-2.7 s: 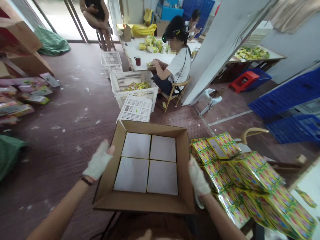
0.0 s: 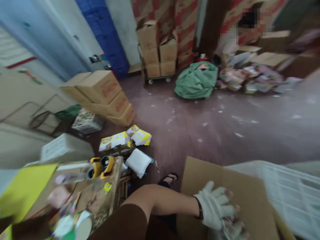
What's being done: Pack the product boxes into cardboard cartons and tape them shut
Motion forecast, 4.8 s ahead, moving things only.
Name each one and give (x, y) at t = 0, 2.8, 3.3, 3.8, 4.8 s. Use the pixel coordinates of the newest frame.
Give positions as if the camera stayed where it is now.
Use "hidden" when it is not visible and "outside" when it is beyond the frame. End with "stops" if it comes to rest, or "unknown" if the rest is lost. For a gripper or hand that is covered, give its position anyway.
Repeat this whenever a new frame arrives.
brown cardboard carton: (225, 203) hidden (207, 186) (203, 193) (213, 198)
yellow tape dispenser: (106, 166) hidden outside (276, 226) (232, 162)

